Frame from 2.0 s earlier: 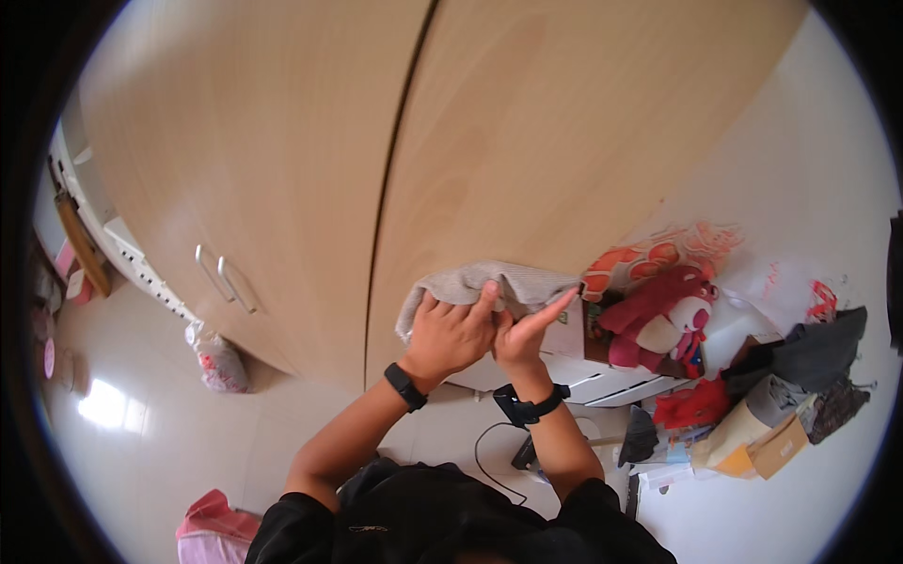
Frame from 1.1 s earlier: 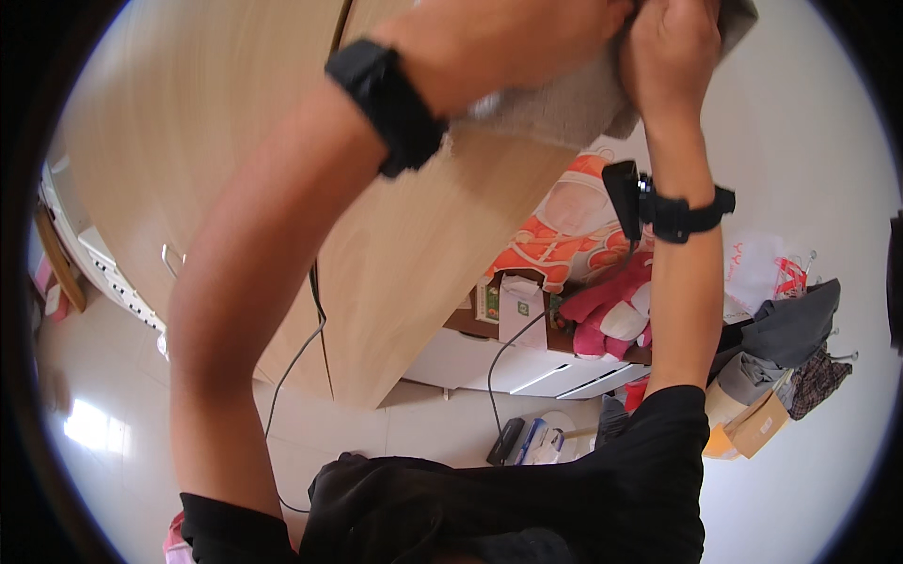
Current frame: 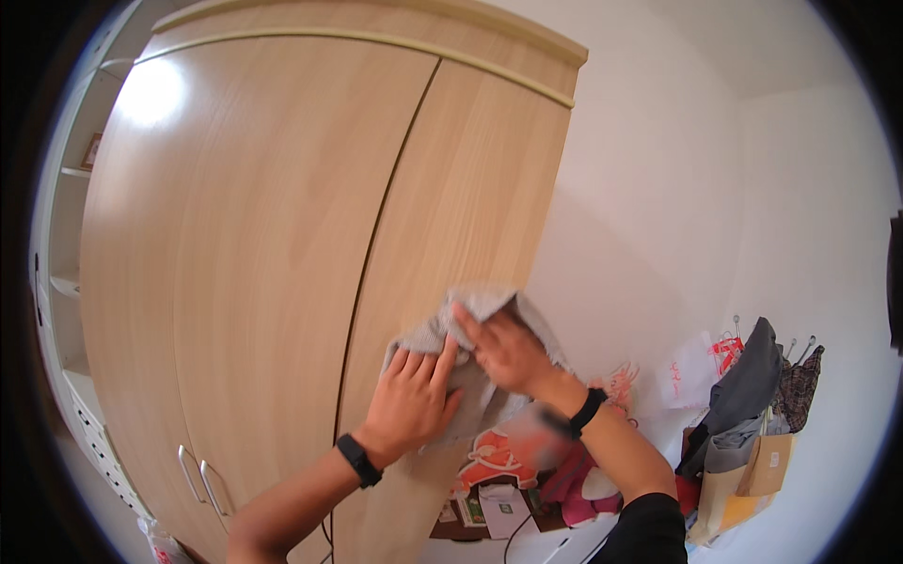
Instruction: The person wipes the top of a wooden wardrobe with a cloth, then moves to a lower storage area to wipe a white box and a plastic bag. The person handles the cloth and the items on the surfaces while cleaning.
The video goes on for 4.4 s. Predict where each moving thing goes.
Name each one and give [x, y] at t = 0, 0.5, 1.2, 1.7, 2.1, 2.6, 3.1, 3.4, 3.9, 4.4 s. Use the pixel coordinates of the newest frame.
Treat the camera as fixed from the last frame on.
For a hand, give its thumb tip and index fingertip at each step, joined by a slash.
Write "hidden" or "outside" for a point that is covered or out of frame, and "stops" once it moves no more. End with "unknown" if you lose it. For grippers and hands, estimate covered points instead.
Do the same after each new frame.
gray cleaning cloth: [468, 364] [505, 192] [520, 190] [444, 154] [487, 122] [520, 120] [515, 120] [510, 115] [504, 121] [485, 105]
left hand: [458, 394]/[449, 340] [503, 186]/[489, 117] [517, 174]/[520, 108] [432, 128]/[432, 66] [481, 93]/[473, 36] [529, 86]/[518, 50] [532, 83]/[546, 47] [535, 81]/[540, 46] [530, 87]/[535, 64] [501, 72]/[507, 37]
right hand: [476, 346]/[455, 307] [506, 144]/[506, 92] [533, 167]/[557, 126] [454, 119]/[461, 73] [515, 91]/[510, 52] [545, 73]/[543, 41] [546, 73]/[570, 49] [542, 76]/[572, 61] [540, 72]/[578, 57] [511, 44]/[565, 51]

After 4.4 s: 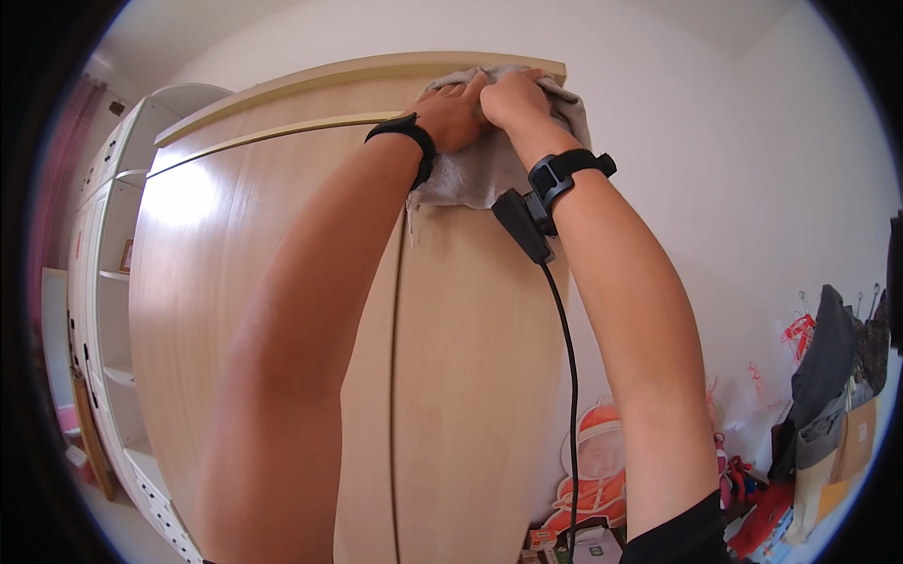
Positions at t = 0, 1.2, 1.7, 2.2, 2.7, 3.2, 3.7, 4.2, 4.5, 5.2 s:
gray cleaning cloth: [483, 155] [439, 180] [523, 197] [420, 179] [229, 191] [204, 198] [292, 186] [400, 192] [356, 183] [184, 202]
left hand: [487, 117]/[482, 78] [432, 123]/[413, 92] [523, 132]/[515, 93] [400, 132]/[400, 101] [224, 156]/[224, 135] [200, 151]/[202, 137] [287, 122]/[285, 115] [388, 118]/[386, 105] [329, 118]/[337, 106] [173, 167]/[174, 152]
right hand: [486, 84]/[542, 74] [446, 109]/[440, 82] [546, 118]/[540, 98] [432, 113]/[438, 87] [215, 146]/[230, 129] [195, 157]/[207, 142] [291, 126]/[306, 116] [412, 120]/[434, 98] [353, 126]/[374, 98] [176, 162]/[182, 151]

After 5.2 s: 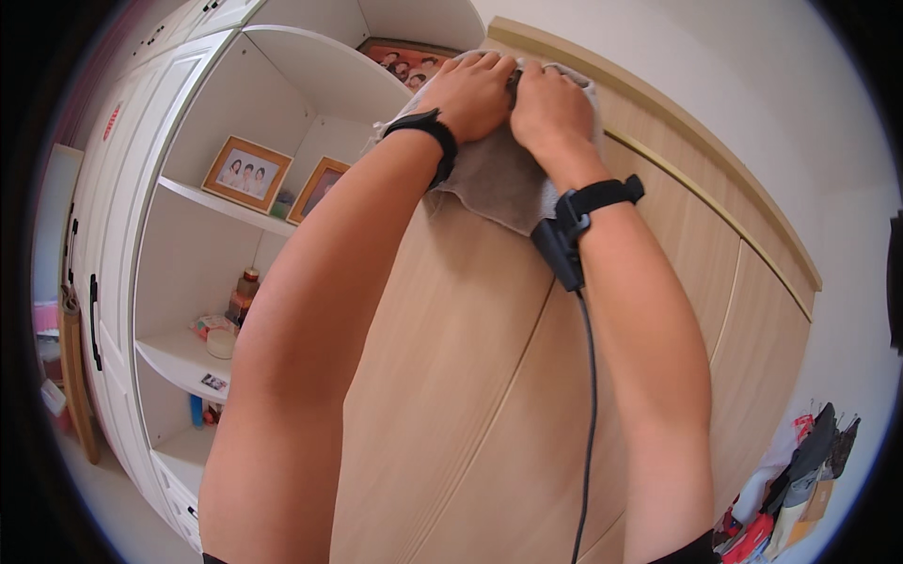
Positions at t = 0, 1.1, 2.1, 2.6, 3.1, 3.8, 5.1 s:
gray cleaning cloth: [501, 158] [421, 333] [353, 468] [339, 537] outside outside outside
left hand: [507, 88]/[510, 65] [399, 302]/[388, 254] [346, 448]/[336, 435] [320, 549]/[314, 538] outside outside outside
right hand: [526, 89]/[532, 78] [375, 236]/[382, 221] [329, 438]/[302, 407] outside/[303, 547] outside unknown

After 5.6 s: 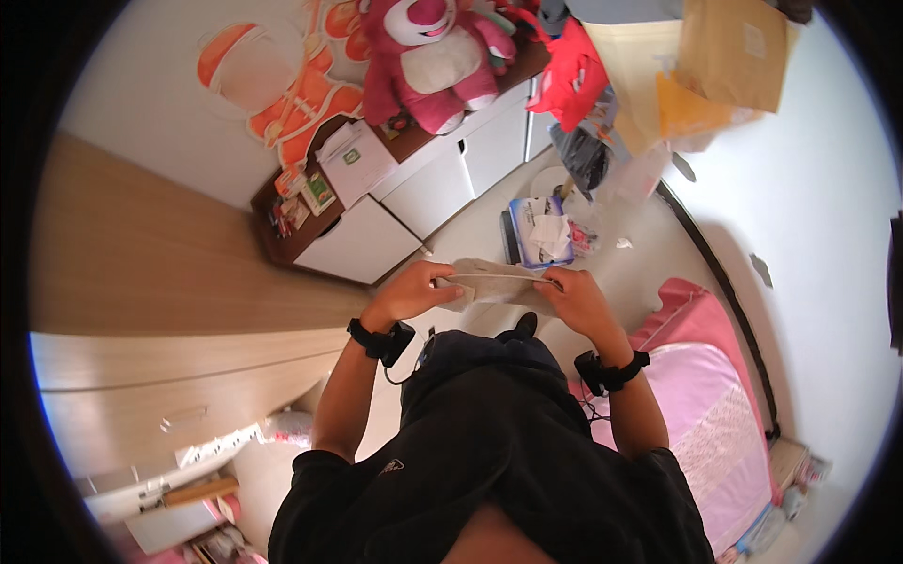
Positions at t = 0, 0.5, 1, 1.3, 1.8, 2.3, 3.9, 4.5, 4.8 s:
gray cleaning cloth: [494, 283] [483, 284] [473, 247] [447, 225] [397, 224] [386, 230] [672, 315] [762, 251] [773, 230]
left hand: [459, 295]/[454, 291] [435, 284]/[438, 275] [429, 248]/[433, 241] [407, 222]/[418, 213] [353, 227]/[359, 224] [328, 234]/[334, 229] [678, 307]/[693, 312] [751, 239]/[763, 239] [762, 228]/[778, 218]
right hand: [538, 285]/[545, 285] [523, 271]/[531, 272] [516, 247]/[525, 251] [485, 234]/[495, 231] [437, 217]/[437, 212] [455, 221]/[476, 217] [668, 324]/[661, 329] [757, 259]/[751, 263] [771, 231]/[769, 233]

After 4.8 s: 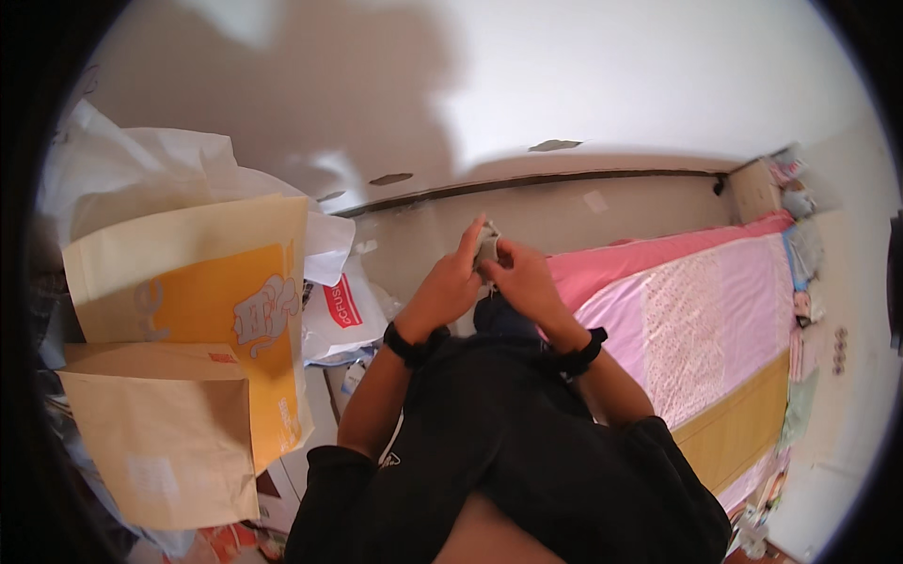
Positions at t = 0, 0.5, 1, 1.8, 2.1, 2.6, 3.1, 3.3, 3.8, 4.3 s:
gray cleaning cloth: [488, 248] [531, 166] [607, 119] [624, 121] [637, 115] [701, 138] [744, 163] [753, 166] [762, 156] [784, 148]
left hand: [472, 275]/[477, 220] [525, 197]/[543, 148] [599, 118]/[605, 122] [622, 117]/[614, 114] [637, 112]/[626, 108] [691, 136]/[694, 131] [743, 156]/[743, 152] [752, 156]/[752, 153] [749, 143]/[754, 144] [776, 138]/[778, 138]
right hand: [484, 262]/[488, 258] [535, 185]/[538, 188] [613, 123]/[613, 125] [627, 120]/[631, 129] [640, 114]/[641, 119] [710, 148]/[706, 147] [759, 186]/[755, 184] [764, 185]/[762, 186] [774, 164]/[770, 165] [792, 160]/[789, 160]

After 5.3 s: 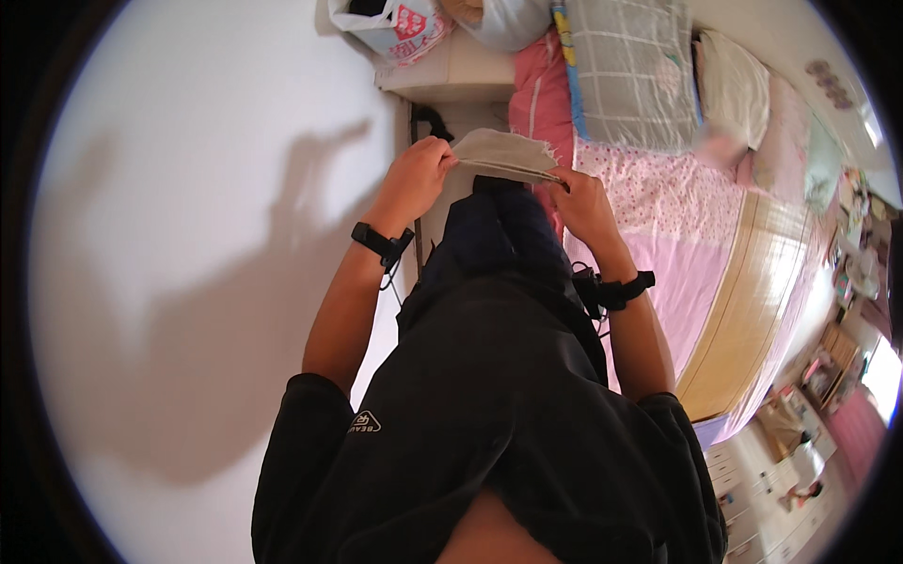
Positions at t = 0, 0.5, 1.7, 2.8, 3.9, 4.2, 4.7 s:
gray cleaning cloth: [504, 155] [492, 163] [481, 71] stops
left hand: [448, 157]/[446, 156] [450, 195]/[454, 188] [457, 90]/[458, 84] [482, 92]/[476, 59] [475, 86]/[476, 63] [477, 78]/[475, 57] [478, 76]/[475, 58]
right hand: [551, 179]/[549, 178] [531, 160]/[533, 162] [510, 91]/[506, 81] [498, 85]/[481, 61] [488, 91]/[480, 62] [484, 81]/[479, 57] [482, 79]/[482, 55]

